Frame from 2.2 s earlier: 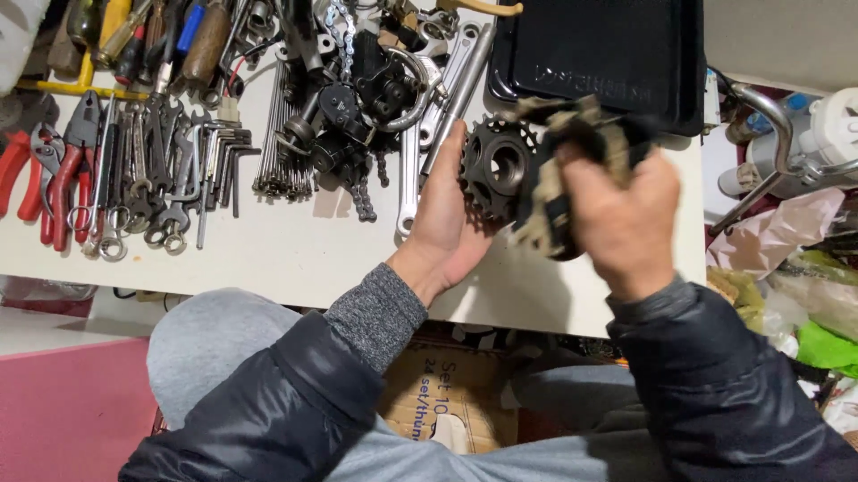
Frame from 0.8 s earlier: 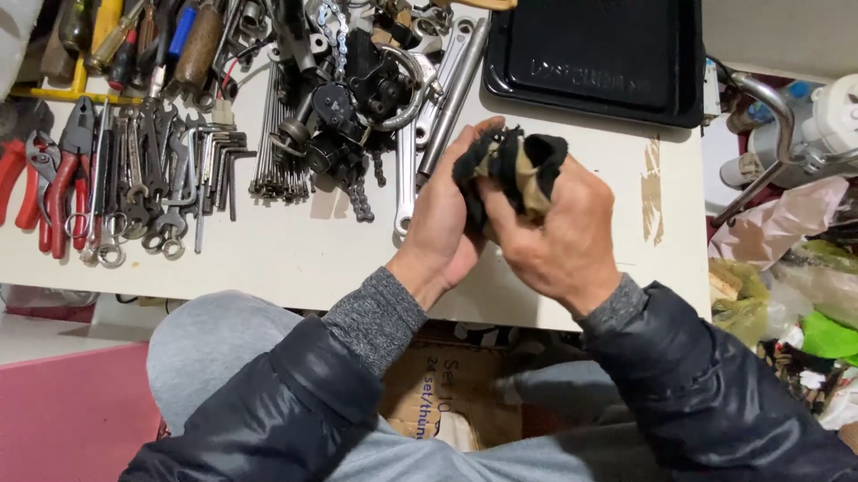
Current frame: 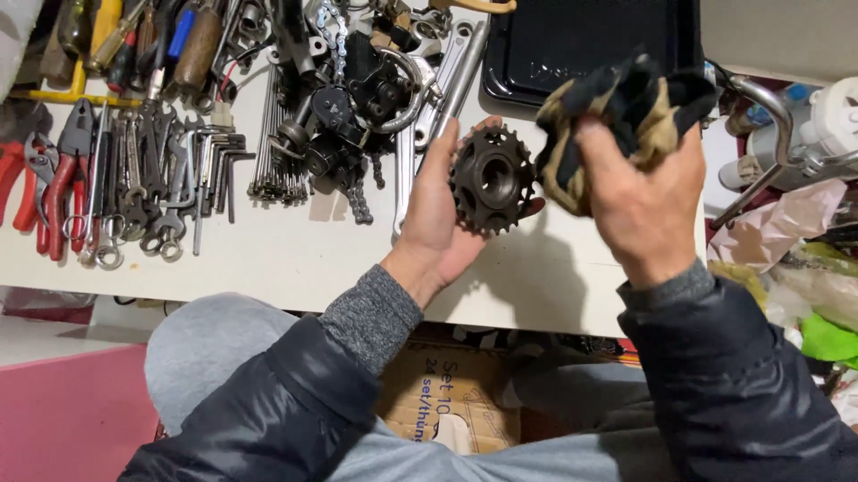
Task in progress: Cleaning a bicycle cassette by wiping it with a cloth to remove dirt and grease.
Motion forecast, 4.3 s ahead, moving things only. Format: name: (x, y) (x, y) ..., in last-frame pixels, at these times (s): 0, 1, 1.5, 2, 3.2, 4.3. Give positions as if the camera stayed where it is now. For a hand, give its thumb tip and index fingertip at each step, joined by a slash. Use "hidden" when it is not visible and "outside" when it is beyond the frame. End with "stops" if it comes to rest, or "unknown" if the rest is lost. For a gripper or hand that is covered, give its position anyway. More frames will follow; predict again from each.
dark metal bicycle cassette: (492, 179) (491, 182) (482, 187) (471, 175) (491, 163) (495, 168)
black and tan cloth: (614, 123) (587, 130) (538, 168) (519, 173) (561, 173) (580, 172)
left hand: (452, 124)/(504, 117) (465, 127)/(521, 126) (474, 135)/(496, 162) (458, 118)/(506, 130) (470, 108)/(509, 100) (459, 108)/(525, 113)
right hand: (589, 127)/(597, 103) (573, 126)/(583, 130) (535, 160)/(533, 141) (524, 166)/(528, 146) (527, 177)/(540, 170) (566, 177)/(576, 151)

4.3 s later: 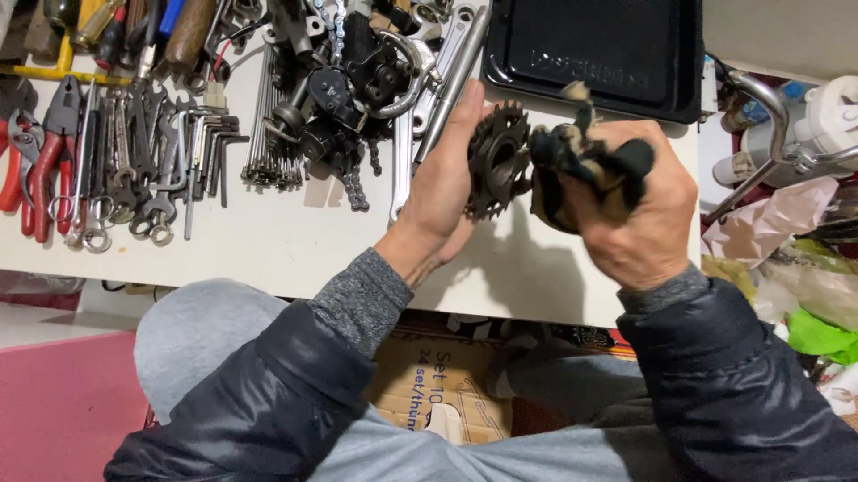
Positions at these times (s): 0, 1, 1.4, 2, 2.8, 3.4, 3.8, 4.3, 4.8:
dark metal bicycle cassette: (499, 161) (498, 165) (492, 158) (498, 170) (494, 162) (456, 113) (434, 105) (440, 102) (444, 98)
black and tan cloth: (585, 167) (595, 187) (594, 169) (532, 188) (562, 192) (519, 262) (503, 182) (517, 165) (499, 269)
left hand: (465, 98)/(530, 106) (485, 131)/(507, 141) (450, 114)/(486, 119) (485, 128)/(521, 124) (470, 114)/(495, 138) (438, 85)/(461, 40) (388, 71)/(437, 49) (412, 60)/(448, 45) (403, 54)/(446, 51)
right hand: (571, 172)/(581, 146) (608, 169)/(568, 163) (585, 170)/(585, 145) (534, 198)/(528, 174) (547, 196)/(554, 171) (525, 276)/(506, 249) (517, 193)/(498, 169) (536, 177)/(520, 148) (522, 261)/(487, 257)

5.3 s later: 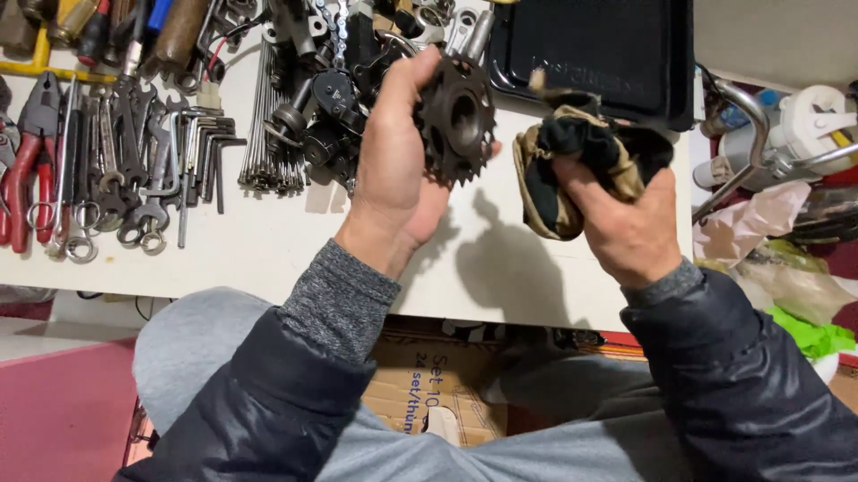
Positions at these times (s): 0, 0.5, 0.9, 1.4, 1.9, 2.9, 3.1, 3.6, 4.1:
dark metal bicycle cassette: (456, 119) (507, 152) (505, 146) (498, 147) (510, 127) (512, 132) (488, 136) (500, 130) (480, 136)
black and tan cloth: (579, 158) (536, 196) (600, 156) (524, 176) (559, 195) (561, 195) (575, 165) (538, 187) (606, 149)
left hand: (422, 60)/(464, 70) (506, 117)/(516, 100) (493, 108)/(522, 85) (492, 109)/(518, 94) (528, 154)/(536, 84) (531, 157)/(533, 86) (461, 93)/(516, 76) (506, 134)/(514, 98) (433, 88)/(486, 88)
right hand: (562, 165)/(560, 140) (513, 206)/(515, 184) (576, 163)/(582, 141) (525, 193)/(513, 151) (548, 174)/(537, 177) (558, 168)/(538, 176) (561, 169)/(551, 145) (531, 201)/(526, 195) (611, 149)/(590, 110)

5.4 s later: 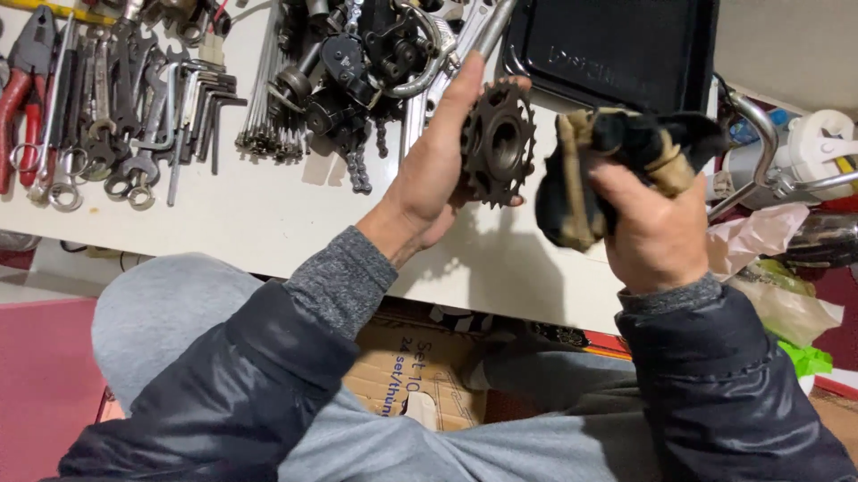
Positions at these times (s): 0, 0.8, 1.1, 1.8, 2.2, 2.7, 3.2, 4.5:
dark metal bicycle cassette: (497, 142) (498, 144) (453, 94) (464, 112) (500, 120) (520, 141) (543, 157) (516, 156)
black and tan cloth: (614, 161) (606, 161) (482, 242) (674, 111) (585, 230) (630, 169) (631, 168) (609, 176)
left hand: (464, 73)/(535, 80) (515, 90)/(519, 47) (427, 40)/(467, 37) (458, 46)/(480, 28) (486, 50)/(504, 24) (506, 75)/(517, 84) (499, 89)/(514, 111) (495, 96)/(522, 94)
right hand: (599, 171)/(589, 128) (599, 167)/(588, 139) (489, 259)/(476, 220) (673, 113)/(681, 88) (585, 244)/(574, 203) (628, 203)/(622, 144) (604, 181)/(608, 147) (591, 180)/(588, 155)

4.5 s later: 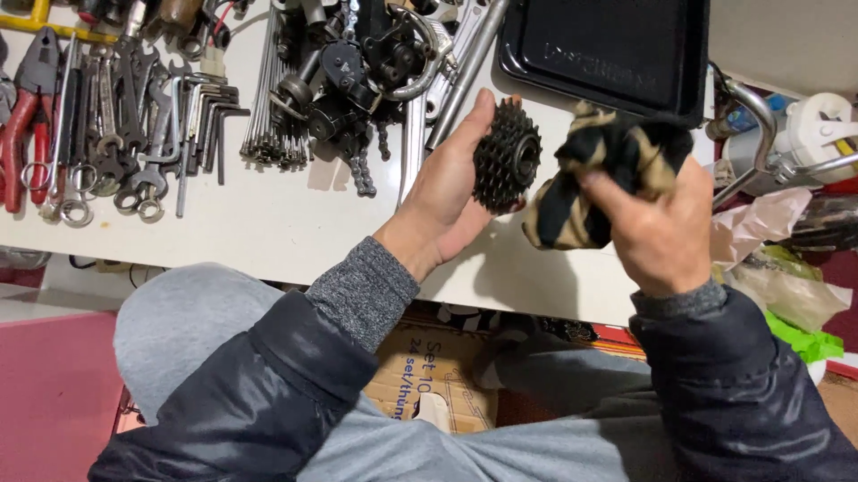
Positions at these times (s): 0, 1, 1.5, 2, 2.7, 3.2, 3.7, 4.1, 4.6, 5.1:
dark metal bicycle cassette: (507, 155) (515, 148) (530, 132) (526, 161) (502, 146) (494, 140) (496, 144) (519, 156) (534, 160) (538, 155)
black and tan cloth: (601, 171) (593, 169) (569, 198) (554, 199) (556, 219) (531, 219) (547, 204) (533, 199) (535, 208) (536, 202)
left hand: (481, 97)/(511, 93) (475, 92)/(507, 82) (508, 123)/(536, 61) (512, 126)/(536, 115) (474, 98)/(528, 94) (466, 101)/(485, 76) (474, 110)/(483, 87) (502, 121)/(529, 104) (514, 132)/(546, 108) (517, 133)/(546, 86)
right hand: (583, 176)/(578, 151) (595, 176)/(604, 147) (568, 180)/(558, 164) (532, 202)/(544, 178) (556, 234)/(557, 190) (535, 225)/(549, 194) (593, 164)/(585, 173) (529, 216)/(511, 198) (528, 216)/(536, 210) (549, 196)/(539, 200)

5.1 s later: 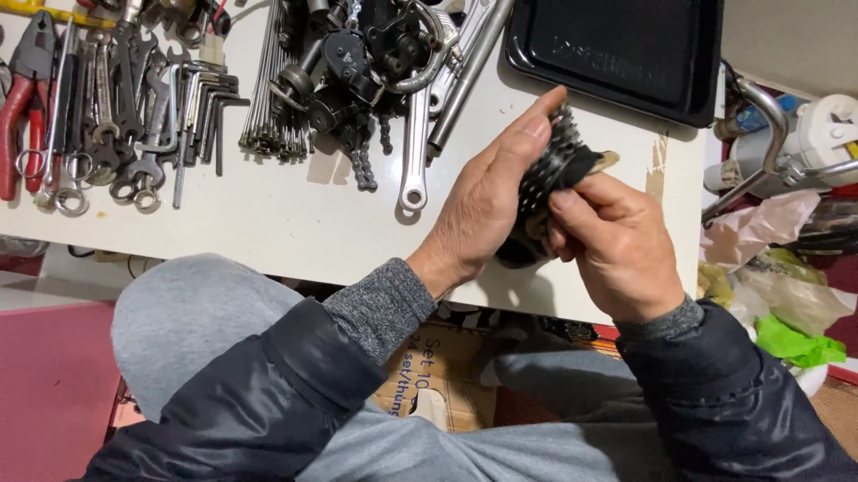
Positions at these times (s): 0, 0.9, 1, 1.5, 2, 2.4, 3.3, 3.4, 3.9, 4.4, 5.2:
dark metal bicycle cassette: (552, 157) (570, 146) (569, 143) (534, 178) (519, 171) (526, 167) (535, 172) (538, 172) (516, 158) (525, 173) hidden
black and tan cloth: (547, 204) (551, 216) (543, 219) (552, 201) (556, 178) (540, 206) (533, 209) (536, 209) (539, 204) (533, 213) (485, 168)
left hand: (533, 134)/(562, 86) (569, 177)/(581, 96) (568, 156)/(571, 98) (542, 125)/(581, 132) (517, 115)/(563, 106) (519, 111)/(557, 102) (535, 136)/(557, 98) (535, 136)/(559, 97) (504, 111)/(542, 80) (521, 128)/(541, 89) unknown
right hand: (560, 198)/(550, 202) (575, 196)/(559, 194) (576, 197)/(556, 183) (522, 229)/(555, 231) (547, 220)/(599, 118) (567, 202)/(581, 171) (538, 209)/(534, 200) (541, 210)/(543, 200) (558, 209)/(567, 188) (538, 223)/(535, 183) unknown

